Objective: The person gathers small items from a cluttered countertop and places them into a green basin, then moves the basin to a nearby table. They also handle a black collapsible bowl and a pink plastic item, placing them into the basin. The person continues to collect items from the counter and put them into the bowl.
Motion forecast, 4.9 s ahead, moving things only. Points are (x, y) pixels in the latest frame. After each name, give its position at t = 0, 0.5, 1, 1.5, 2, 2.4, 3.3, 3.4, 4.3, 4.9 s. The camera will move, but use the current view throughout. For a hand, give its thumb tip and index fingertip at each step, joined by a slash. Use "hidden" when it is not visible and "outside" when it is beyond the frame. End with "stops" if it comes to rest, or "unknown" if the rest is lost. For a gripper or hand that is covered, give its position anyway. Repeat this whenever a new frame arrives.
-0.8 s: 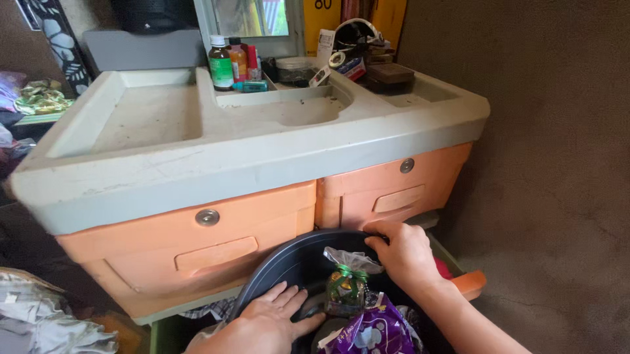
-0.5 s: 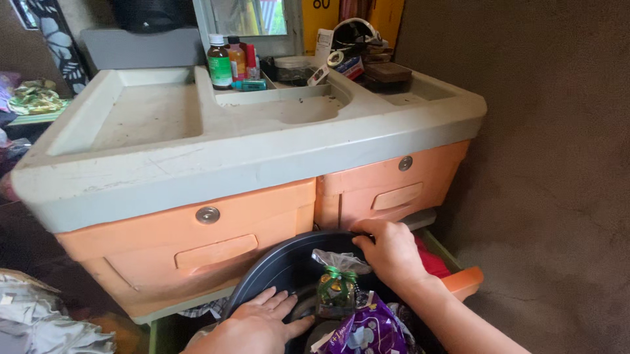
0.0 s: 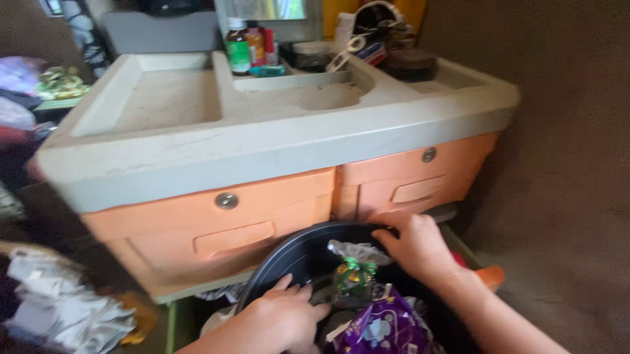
black plastic basin: (345, 300) (352, 304) (352, 304) (341, 309) (332, 255) stops
bunch of small bottles: (250, 46) (250, 46) (250, 46) (250, 46) (250, 46) (250, 46) hidden hidden (264, 47) (263, 55)
left hand: outside/(322, 314) outside/(332, 309) outside/(335, 291) (340, 353)/(333, 293) (346, 347)/(339, 283) (364, 183)/(359, 169) (292, 67)/(290, 38) (286, 65)/(284, 26) (266, 55)/(259, 21) (256, 34)/(259, 22)
right hand: (375, 234)/(373, 220) (381, 235)/(379, 221) (386, 234)/(383, 222) (388, 242)/(387, 232) (377, 196)/(379, 184) (364, 113)/(365, 100) (304, 61)/(297, 50) (300, 65)/(293, 51) (284, 75)/(273, 53) (275, 65)/(261, 51)

